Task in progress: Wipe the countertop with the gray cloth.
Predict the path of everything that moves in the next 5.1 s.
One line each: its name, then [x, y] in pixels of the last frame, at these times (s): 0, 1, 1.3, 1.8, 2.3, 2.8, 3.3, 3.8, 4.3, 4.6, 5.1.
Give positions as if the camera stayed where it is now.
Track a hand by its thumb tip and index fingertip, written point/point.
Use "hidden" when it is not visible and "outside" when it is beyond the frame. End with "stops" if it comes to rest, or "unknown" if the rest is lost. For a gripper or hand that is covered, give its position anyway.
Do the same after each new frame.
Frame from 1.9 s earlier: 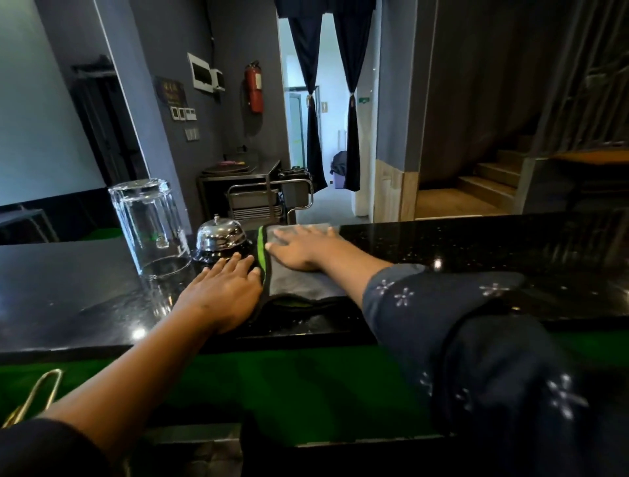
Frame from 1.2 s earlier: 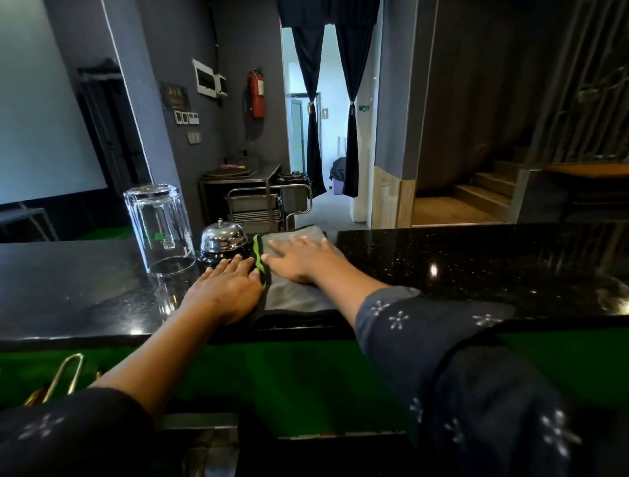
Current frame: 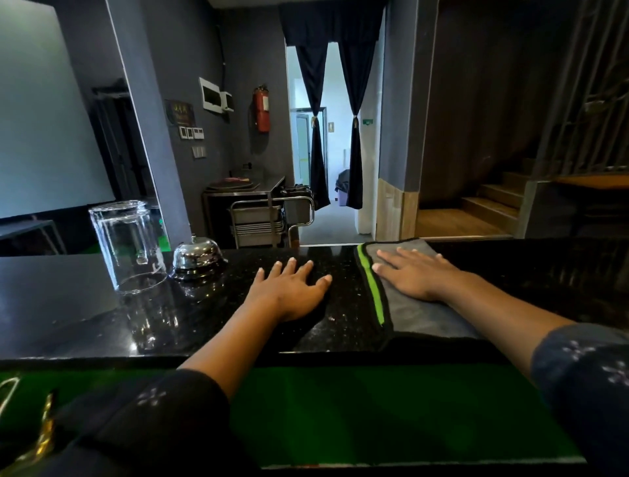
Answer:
gray cloth with green trim: [418, 295] [352, 283] [486, 277] [426, 348] [358, 294] [399, 287] [443, 333] [473, 341] [514, 338] [522, 286] [418, 296]
left hand: [328, 278]/[311, 260] [322, 274]/[310, 256] [327, 275]/[313, 258] [327, 276]/[312, 259] [321, 272]/[313, 257] [330, 268]/[313, 257] [334, 272]/[314, 262] [343, 274]/[316, 259] [407, 267]/[378, 252] [396, 275]/[370, 259] [386, 277]/[365, 261]
right hand: [373, 262]/[378, 250] [322, 254]/[330, 242] [452, 244]/[456, 239] [364, 295]/[358, 272] [323, 263]/[331, 248] [370, 256]/[382, 242] [406, 300]/[399, 276] [418, 297]/[403, 273] [462, 292]/[442, 268] [479, 255]/[475, 243] [387, 262]/[374, 251]

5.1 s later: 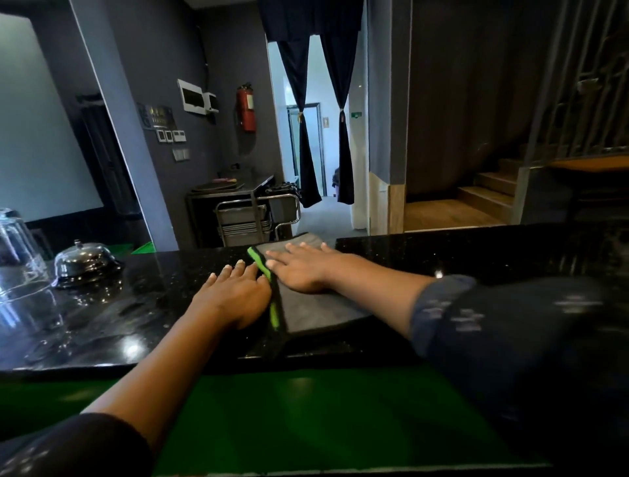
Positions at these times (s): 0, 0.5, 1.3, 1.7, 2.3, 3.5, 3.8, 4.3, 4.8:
gray cloth with green trim: [310, 295] [385, 268] [342, 306] [406, 303] [421, 315] [419, 284] [462, 264] [493, 347] [437, 285]
left hand: [265, 276]/[257, 259] [265, 271]/[256, 256] [263, 273]/[255, 257] [264, 273]/[254, 256] [266, 274]/[254, 254] [376, 269]/[361, 252] [379, 266]/[364, 250] [376, 267]/[360, 251] [376, 263]/[361, 246]
right hand: [268, 259]/[269, 248] [351, 235]/[362, 228] [292, 268]/[303, 249] [354, 261]/[365, 246] [369, 266]/[386, 250] [392, 252]/[397, 237] [438, 230]/[440, 224] [427, 285]/[411, 261] [405, 260]/[405, 237]

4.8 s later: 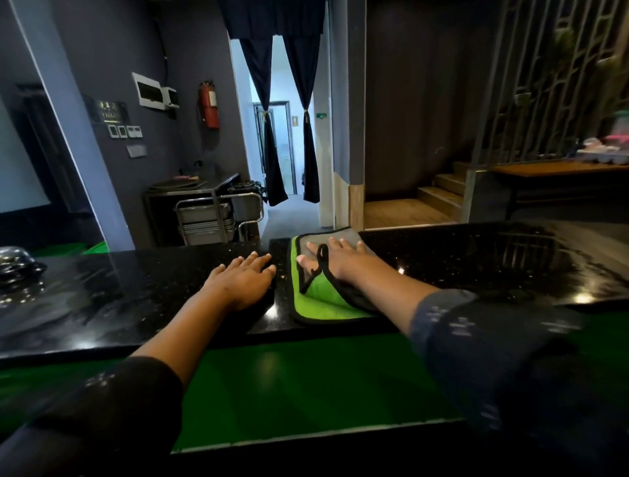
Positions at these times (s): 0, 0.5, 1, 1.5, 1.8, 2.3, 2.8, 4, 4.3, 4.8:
gray cloth with green trim: [329, 283] [375, 274] [428, 292] [477, 285] [391, 271] [451, 285] [457, 276] [451, 276] [536, 315] [602, 310]
left hand: [273, 266]/[268, 251] [274, 268]/[268, 253] [302, 274]/[302, 263] [381, 257]/[371, 243] [374, 256]/[366, 242] [373, 253]/[366, 242] [374, 258]/[366, 246] [393, 250]/[368, 243] [398, 251]/[368, 253] [461, 250]/[424, 242]
right hand: [299, 263]/[307, 242] [339, 249]/[359, 237] [388, 256]/[394, 242] [435, 252]/[430, 240] [369, 241]/[369, 230] [419, 253]/[418, 238] [424, 246]/[425, 234] [418, 248]/[421, 236] [492, 274]/[477, 255] [563, 270]/[545, 252]

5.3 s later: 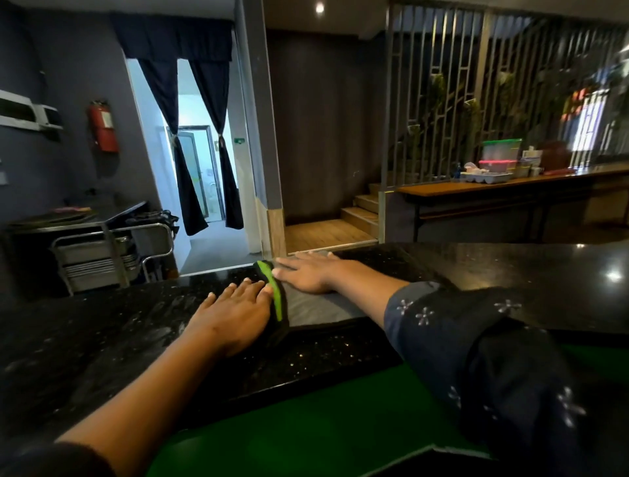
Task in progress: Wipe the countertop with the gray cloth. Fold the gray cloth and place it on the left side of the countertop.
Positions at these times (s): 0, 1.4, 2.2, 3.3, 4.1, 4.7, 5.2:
gray cloth with green trim: [313, 300] [404, 307] [357, 290] [305, 313] [285, 330] [154, 418] [134, 444]
left hand: [269, 288]/[263, 274] [272, 288]/[263, 276] [273, 287]/[267, 274] outside outside [65, 360]/[74, 328] [84, 466]/[108, 373]
right hand: [272, 269]/[278, 258] [353, 277]/[357, 262] [314, 265]/[323, 252] [253, 290]/[274, 272] [227, 298]/[254, 279] [124, 333]/[152, 303] [168, 430]/[175, 355]

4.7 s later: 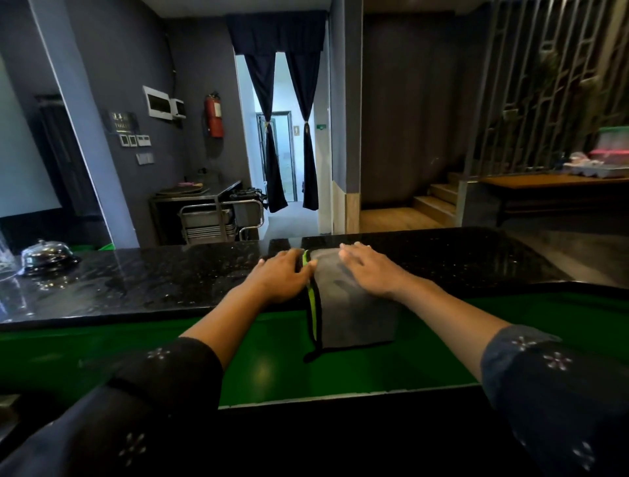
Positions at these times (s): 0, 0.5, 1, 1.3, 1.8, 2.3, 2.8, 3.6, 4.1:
gray cloth with green trim: [349, 300] [351, 304] [349, 301] [350, 299] [253, 379] outside outside outside outside
left hand: [316, 260]/[303, 250] [342, 303]/[332, 271] [326, 264]/[322, 270] [312, 223]/[307, 243] [186, 288]/[197, 306] outside outside outside outside
right hand: [340, 252]/[340, 242] [370, 300]/[362, 269] [391, 267]/[390, 264] [407, 227]/[390, 241] [316, 285]/[309, 303] [9, 412]/[41, 437] outside [2, 264]/[15, 271] [18, 274]/[14, 274]

